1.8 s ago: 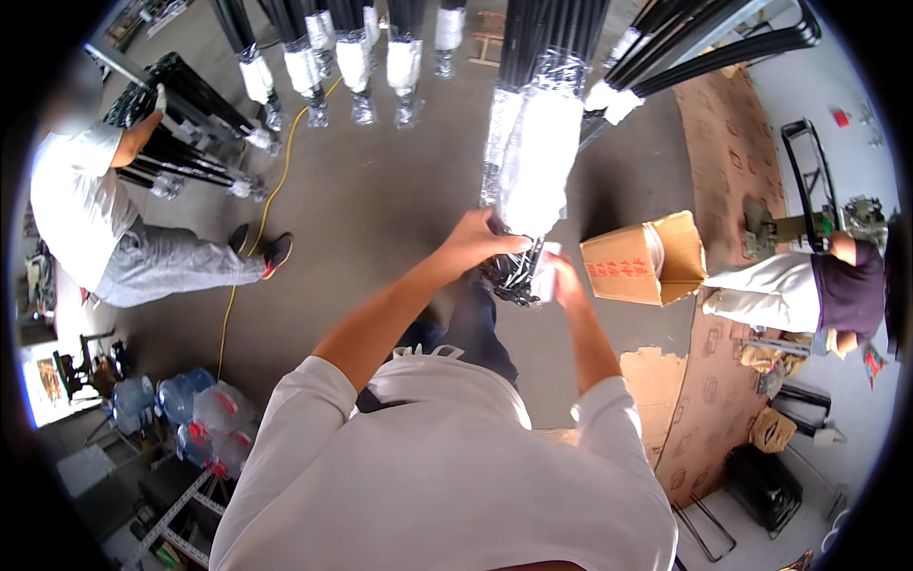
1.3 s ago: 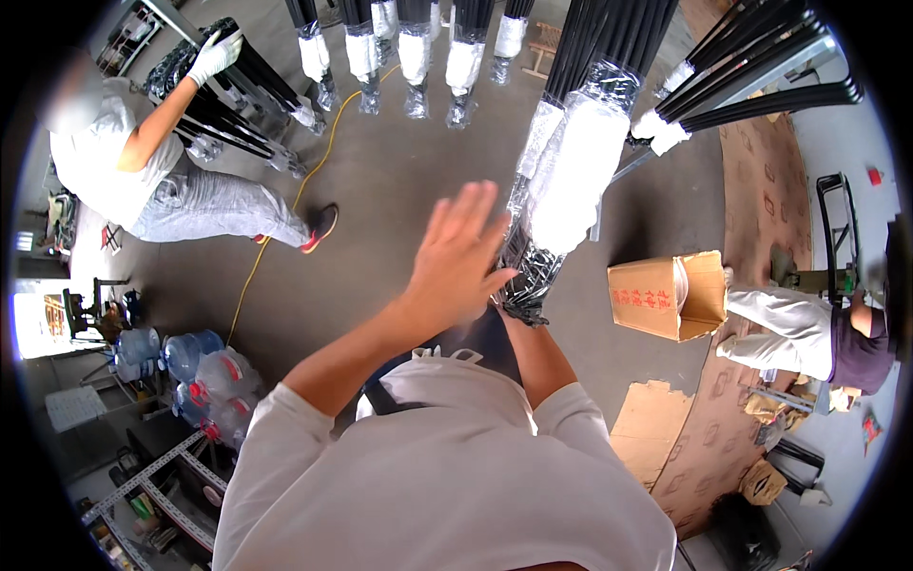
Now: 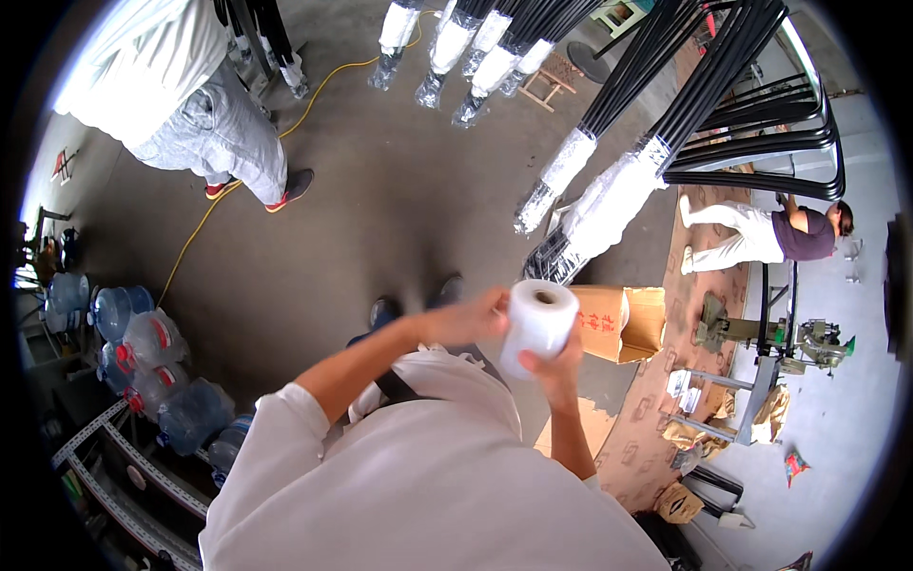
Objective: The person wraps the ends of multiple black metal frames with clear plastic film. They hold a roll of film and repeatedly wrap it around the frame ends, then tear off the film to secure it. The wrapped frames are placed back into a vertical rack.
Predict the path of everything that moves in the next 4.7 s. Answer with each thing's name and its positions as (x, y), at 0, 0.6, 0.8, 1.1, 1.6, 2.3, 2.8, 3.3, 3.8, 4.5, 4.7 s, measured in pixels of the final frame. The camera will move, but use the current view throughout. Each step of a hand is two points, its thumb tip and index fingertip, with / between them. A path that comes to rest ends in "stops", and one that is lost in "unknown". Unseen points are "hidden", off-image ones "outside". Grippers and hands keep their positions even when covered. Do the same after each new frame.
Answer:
roll of clear plastic film: (538, 325) (582, 302) (486, 233) (490, 297) (503, 312) (542, 364) (545, 368) (540, 361) (568, 357) hidden hidden
bundle of black metal frames: (653, 150) (655, 156) (645, 155) (641, 153) (628, 185) (601, 162) (627, 171) (627, 171) (629, 147) (666, 176) (659, 181)
left hand: (512, 304)/(518, 296) (558, 269)/(556, 258) (540, 285)/(528, 247) (541, 281)/(524, 245) (553, 282)/(551, 254) (528, 256)/(534, 230) (514, 393)/(559, 339) (510, 386)/(556, 334) (537, 375)/(587, 326) (468, 225)/(474, 202) (486, 223)/(488, 206)
right hand: (519, 352)/(555, 301) (588, 278)/(587, 261) (538, 247)/(522, 234) (546, 246)/(517, 236) (552, 318)/(515, 301) (570, 385)/(555, 337) (552, 399)/(559, 333) (596, 397)/(566, 337) (562, 245)/(530, 214) (583, 270)/(545, 236) (581, 267)/(540, 237)

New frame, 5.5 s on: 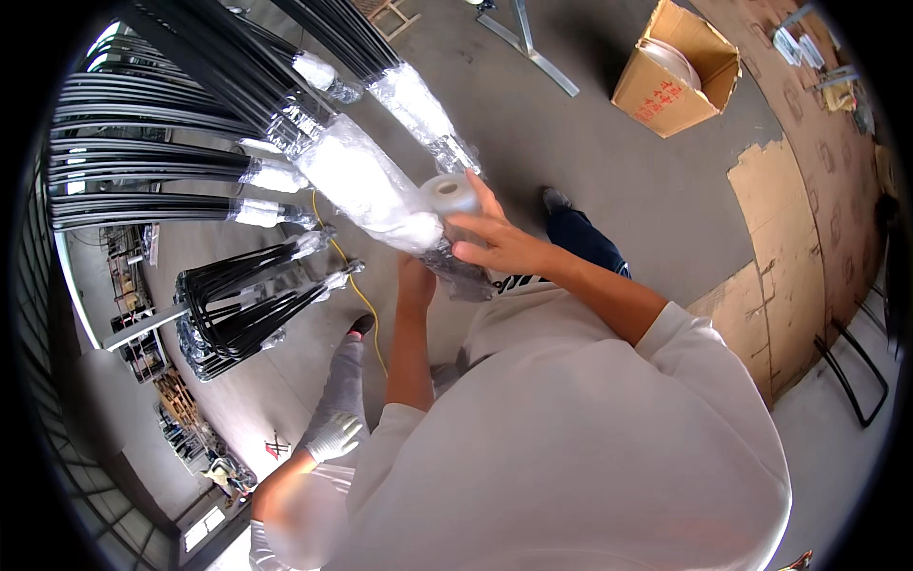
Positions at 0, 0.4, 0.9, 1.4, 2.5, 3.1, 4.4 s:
roll of clear plastic film: (449, 198) (460, 193) (474, 201) (500, 195) (575, 235) (554, 184) (406, 222)
bundle of black metal frames: (314, 140) (331, 139) (328, 137) (333, 142) (325, 198) stops
left hand: (427, 236)/(433, 217) (453, 261)/(440, 214) (475, 252)/(445, 209) (471, 244)/(452, 210) (426, 317)/(464, 297) (561, 266)/(482, 228) (423, 229)/(380, 222)
right hand: (458, 252)/(444, 228) (473, 230)/(457, 217) (499, 222)/(500, 160) (513, 211)/(493, 166) (602, 231)/(569, 187) (570, 196)/(558, 157) (398, 226)/(399, 211)

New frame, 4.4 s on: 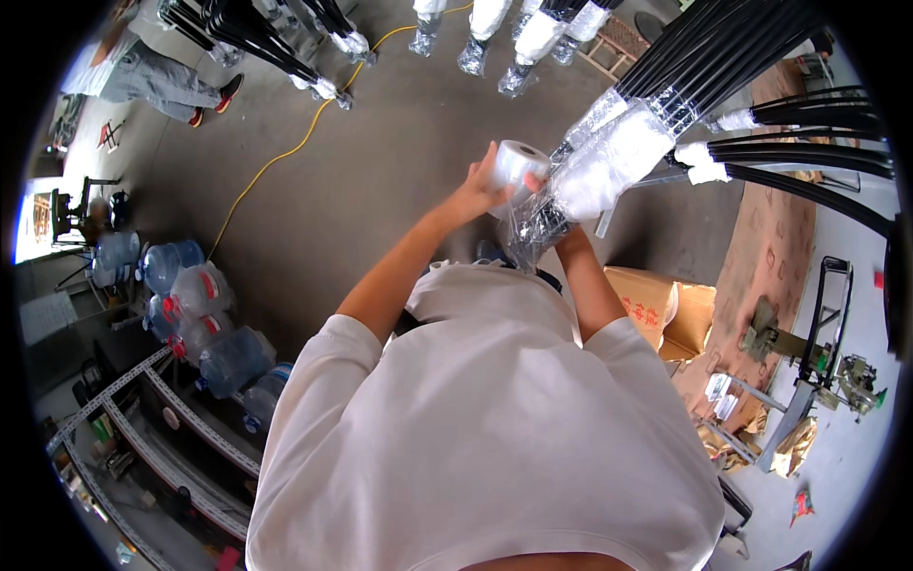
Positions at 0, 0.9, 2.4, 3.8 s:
roll of clear plastic film: (516, 176) (585, 246) (615, 315) outside
bundle of black metal frames: (649, 126) (629, 112) (648, 114) hidden
left hand: (512, 193)/(491, 141) (555, 231)/(539, 186) (558, 212)/(581, 249) unknown
right hand: (531, 179)/(524, 165) (621, 229)/(579, 217) (660, 322)/(624, 262) unknown

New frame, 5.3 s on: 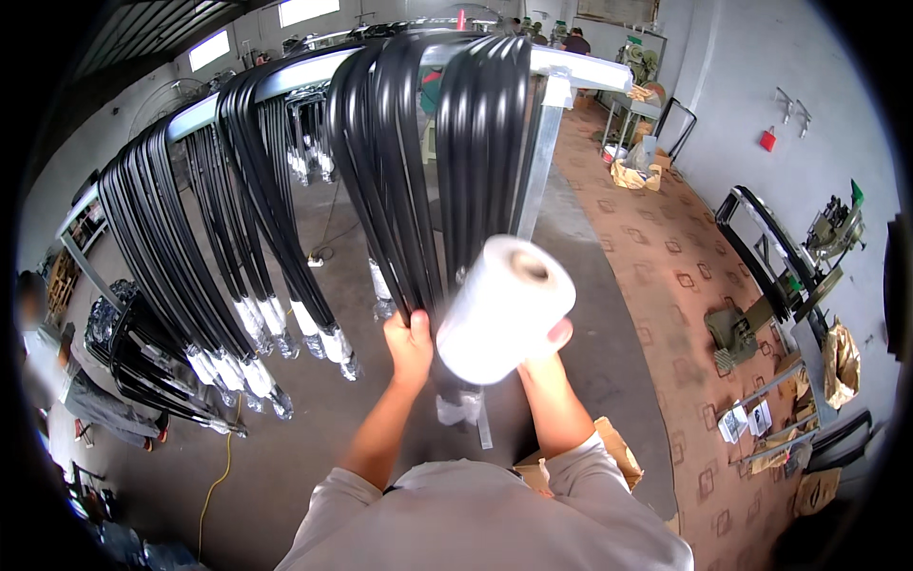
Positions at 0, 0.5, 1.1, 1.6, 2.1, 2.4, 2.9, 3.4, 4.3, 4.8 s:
roll of clear plastic film: (504, 310) (503, 167) (519, 313) (496, 380) (484, 383) (502, 394) (520, 400) (492, 423) (454, 429) (481, 406)
bundle of black metal frames: (435, 200) (458, 231) (464, 276) (466, 296) (461, 310) (472, 313) (467, 304) (458, 305) stops
left hand: (422, 309)/(424, 319) (431, 205)/(436, 234) (452, 307)/(458, 312) (456, 400)/(446, 377) (448, 414)/(445, 404) (462, 424)/(459, 409) (465, 420)/(463, 387) (455, 433)/(469, 427) (436, 406)/(436, 404) (411, 386)/(410, 388)
right hand: (554, 330)/(506, 259) (556, 145)/(513, 131) (559, 292)/(517, 279) (517, 366)/(496, 354) (507, 368)/(484, 361) (526, 374)/(494, 371) (555, 383)/(508, 373) (513, 408)/(477, 407) (463, 425)/(460, 408) (462, 415)/(501, 395)

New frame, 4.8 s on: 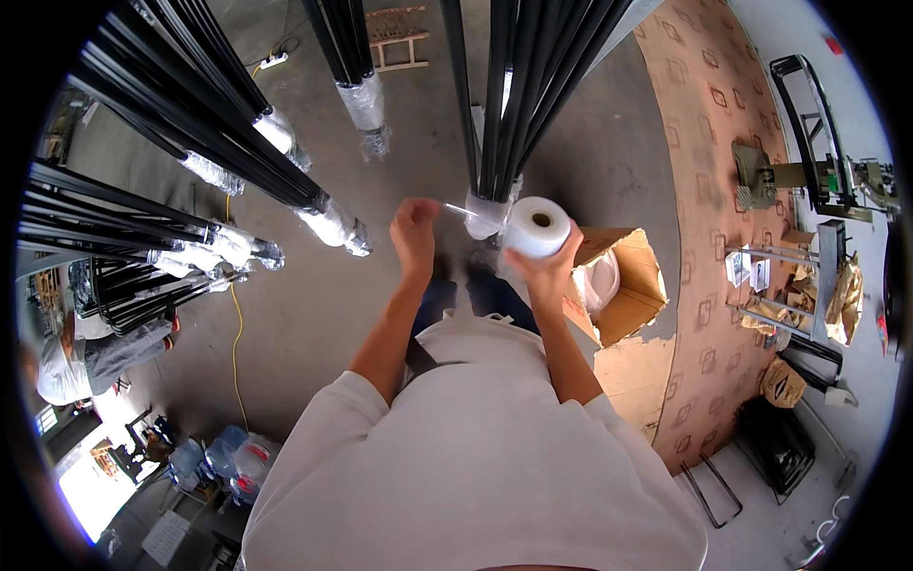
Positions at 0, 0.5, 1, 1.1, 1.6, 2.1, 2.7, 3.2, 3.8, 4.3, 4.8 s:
roll of clear plastic film: (535, 234) (560, 184) (532, 182) (530, 191) (515, 210) (515, 215) (504, 211) (508, 218) (507, 218) (519, 220) (511, 218)
bundle of black metal frames: (516, 100) (545, 86) (600, 108) (604, 116) (568, 167) (568, 167) (643, 120) (656, 122) (667, 127) (676, 127) (682, 131)
left hand: (433, 202)/(431, 203) (487, 165)/(492, 169) (494, 223)/(494, 231) (500, 231)/(497, 241) (510, 254)/(462, 214) (521, 243)/(518, 189) (508, 232)/(503, 181) (492, 211)/(518, 196) (503, 214)/(516, 195) (510, 214)/(529, 201) (487, 203)/(519, 202)
right hand: (511, 248)/(560, 218) (545, 197)/(578, 163) (539, 182)/(543, 160) (534, 185)/(540, 159) (525, 204)/(524, 185) (581, 334)/(574, 323) (530, 273)/(533, 256) (536, 268)/(532, 250) (541, 253)/(531, 239) (548, 265)/(551, 254) (548, 264)/(552, 257)

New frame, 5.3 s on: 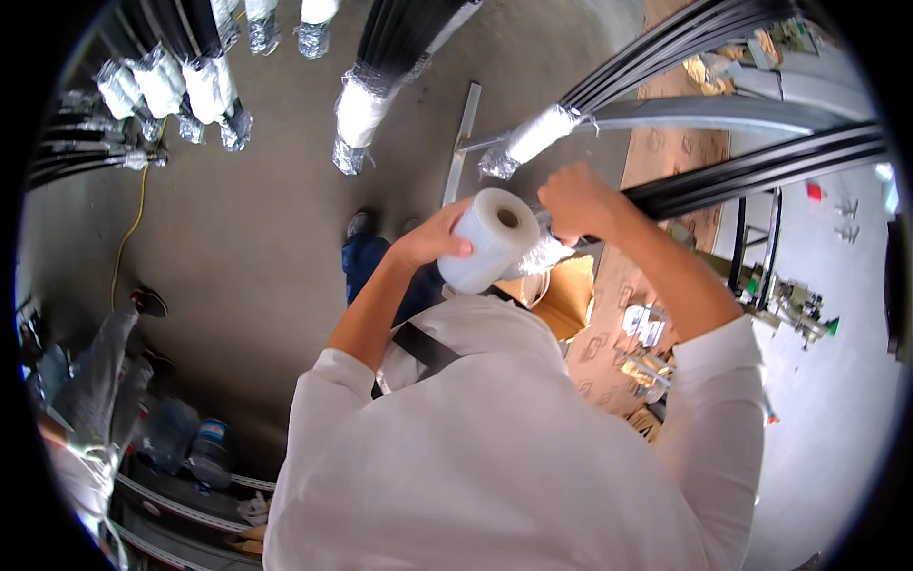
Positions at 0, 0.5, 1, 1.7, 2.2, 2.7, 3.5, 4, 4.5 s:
roll of clear plastic film: (488, 240) (550, 291) (552, 311) (427, 189) (429, 240) (411, 275) (518, 367) (528, 251) (455, 294)
bundle of black metal frames: (713, 186) (691, 191) (636, 178) (570, 116) (547, 144) (598, 214) (610, 218) (635, 257) (637, 308)
left hand: (474, 250)/(504, 211) (550, 330)/(547, 256) (578, 251)/(584, 205) (514, 253)/(522, 197) (459, 277)/(423, 225) (412, 324)/(406, 268) (539, 312)/(532, 271) (552, 323)/(532, 288) (470, 317)/(421, 272)
right hand: (572, 235)/(568, 216) (598, 298)/(615, 289) (528, 342)/(579, 284) (456, 200)/(438, 168) (503, 221)/(456, 195) (522, 312)/(526, 258) (497, 391)/(533, 339) (515, 267)/(525, 225) (485, 277)/(446, 272)

